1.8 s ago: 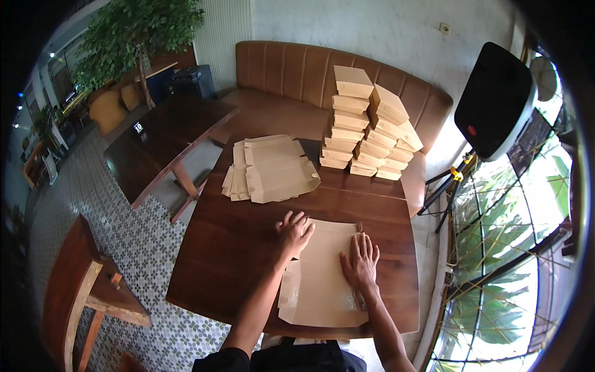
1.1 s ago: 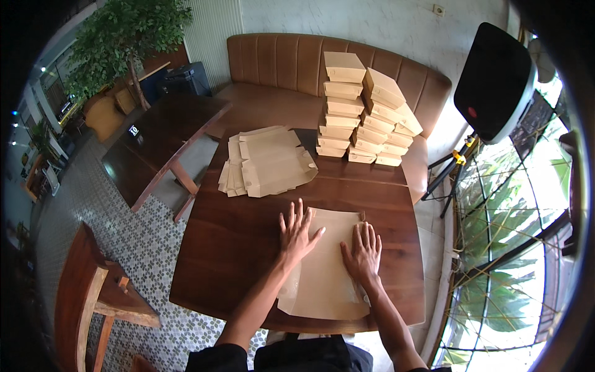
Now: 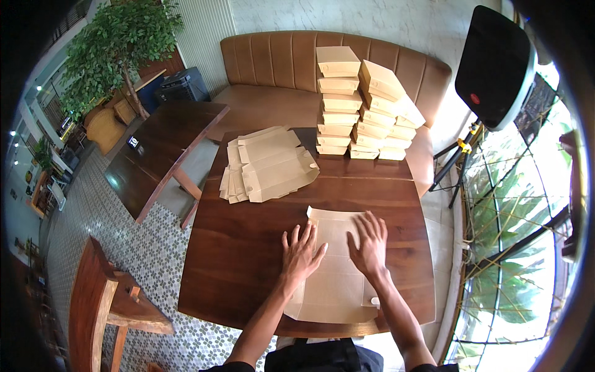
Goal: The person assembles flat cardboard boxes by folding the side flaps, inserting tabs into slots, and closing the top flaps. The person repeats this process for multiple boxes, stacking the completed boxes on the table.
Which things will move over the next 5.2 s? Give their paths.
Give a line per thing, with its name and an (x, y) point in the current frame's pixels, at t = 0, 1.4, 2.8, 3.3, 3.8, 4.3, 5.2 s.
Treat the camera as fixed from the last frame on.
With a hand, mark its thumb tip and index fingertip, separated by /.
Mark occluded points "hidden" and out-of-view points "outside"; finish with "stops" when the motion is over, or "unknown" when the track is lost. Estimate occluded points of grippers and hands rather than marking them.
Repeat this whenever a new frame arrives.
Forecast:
left hand: (326, 245)/(312, 226) (286, 269)/(279, 257) (283, 276)/(270, 262) (315, 306)/(305, 287) (310, 321)/(298, 298) (312, 317)/(298, 297) (312, 329)/(304, 312)
right hand: (347, 235)/(354, 218) (309, 237)/(307, 216) (311, 265)/(305, 250) (317, 263)/(314, 252) (302, 295)/(297, 276) (301, 295)/(296, 277) (313, 307)/(302, 293)

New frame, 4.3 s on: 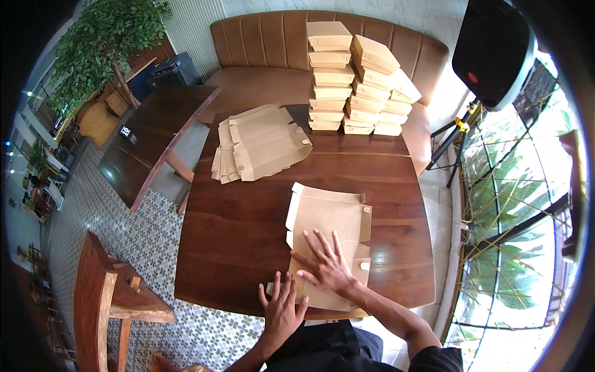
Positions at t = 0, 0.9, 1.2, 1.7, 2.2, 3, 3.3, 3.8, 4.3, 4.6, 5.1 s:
brown cardboard box blank: (327, 246) (328, 244) (326, 245) (342, 259) (330, 256) (331, 243) (332, 242) (334, 238) (330, 237) stops
left hand: (309, 299)/(294, 278) (310, 311)/(301, 293) (307, 312)/(299, 301) (302, 315)/(290, 295) (325, 329)/(329, 306) (303, 298)/(300, 293) (302, 299)/(297, 293) (308, 296)/(294, 289) (309, 295)/(295, 285) (304, 295)/(297, 281) (310, 297)/(306, 282)
right hand: (297, 276)/(291, 257) (309, 288)/(298, 274) (293, 308)/(284, 292) (315, 302)/(304, 287) (352, 318)/(345, 302) (331, 307)/(326, 297) (313, 313)/(308, 296) (316, 314)/(313, 292) (321, 310)/(317, 290) (335, 304)/(326, 292) (327, 294)/(325, 286)

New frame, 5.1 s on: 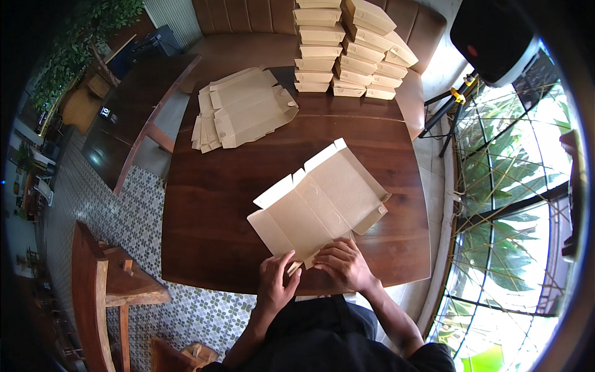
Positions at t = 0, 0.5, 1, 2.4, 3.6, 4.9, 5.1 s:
brown cardboard box blank: (318, 205) (317, 203) (316, 199) (311, 200) (309, 201) (311, 187) (312, 187)
left hand: (300, 272)/(295, 255) (303, 269)/(298, 252) (311, 272)/(305, 254) (330, 258)/(329, 238) (318, 253)/(321, 229) (337, 239)/(342, 218) (334, 239)/(339, 217)
right hand: (317, 268)/(315, 259) (300, 242)/(301, 220) (311, 278)/(310, 254) (334, 227)/(332, 219) (345, 219)/(344, 206) (351, 214)/(351, 191) (364, 209)/(367, 179)

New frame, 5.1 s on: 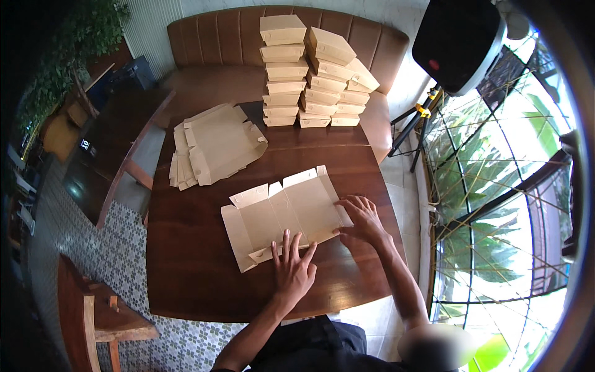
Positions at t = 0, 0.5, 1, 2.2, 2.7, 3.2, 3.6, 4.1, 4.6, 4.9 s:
brown cardboard box blank: (285, 217) (283, 221) (288, 224) (288, 245) (286, 241) (283, 238) stops
left hand: (311, 264)/(314, 242) (329, 294)/(334, 275) (277, 225)/(277, 200) (267, 296)/(269, 287) (326, 288)/(321, 283) (315, 276)/(314, 276) stops
right hand: (337, 232)/(337, 204) (322, 236)/(321, 222) (322, 250)/(326, 247) (356, 274)/(352, 261) (337, 276)/(338, 276) (324, 275)/(324, 275) (321, 274)/(321, 275) (320, 276)/(323, 276) (323, 280)/(325, 276) (324, 281)/(327, 278)

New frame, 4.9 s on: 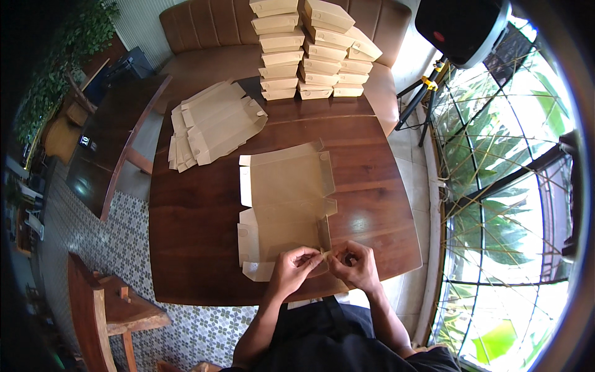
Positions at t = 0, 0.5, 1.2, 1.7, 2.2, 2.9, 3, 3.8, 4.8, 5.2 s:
brown cardboard box blank: (286, 210) (286, 214) (284, 221) (288, 222) (280, 215) (281, 214) (280, 213) (276, 212) (299, 221) (296, 222)
left hand: (320, 258)/(319, 255) (321, 259)/(319, 258) (289, 249)/(286, 246) (252, 268)/(252, 271) (266, 270)/(268, 272) (271, 267)/(270, 271) (271, 267)/(270, 271) (279, 270)/(273, 272) (260, 264)/(252, 266) (349, 210)/(329, 218)
right hand: (331, 260)/(334, 257) (325, 263)/(329, 259) (332, 257)/(336, 247) (263, 292)/(267, 285) (277, 278)/(279, 273) (278, 275)/(281, 271) (278, 275)/(281, 271) (287, 268)/(285, 264) (347, 224)/(352, 225) (332, 245)/(335, 241)

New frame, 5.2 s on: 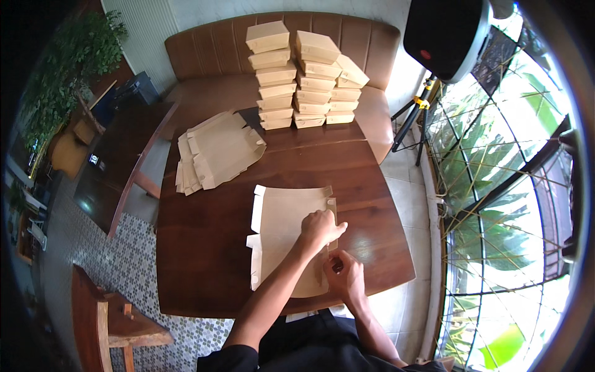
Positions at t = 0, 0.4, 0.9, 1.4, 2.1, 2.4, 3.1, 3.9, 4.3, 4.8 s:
brown cardboard box blank: (293, 241) (287, 244) (277, 268) (275, 275) (274, 276) (274, 276) (274, 273) (304, 247) (313, 246) (317, 247)
left hand: (342, 228)/(324, 237) (321, 240)/(316, 245) (319, 260)/(319, 264) (313, 264)/(314, 264) (313, 265)/(314, 264) (316, 265)/(314, 265) (313, 266)/(311, 267) (268, 266)/(260, 261) (274, 270)/(270, 258) (275, 273)/(270, 260)
right hand: (327, 261)/(330, 258) (326, 263)/(329, 261) (328, 257)/(325, 262) (322, 262)/(322, 267) (322, 262)/(320, 265) (321, 263)/(321, 265) (318, 267)/(318, 261) (344, 250)/(347, 243) (282, 263)/(279, 251) (285, 251)/(285, 245)

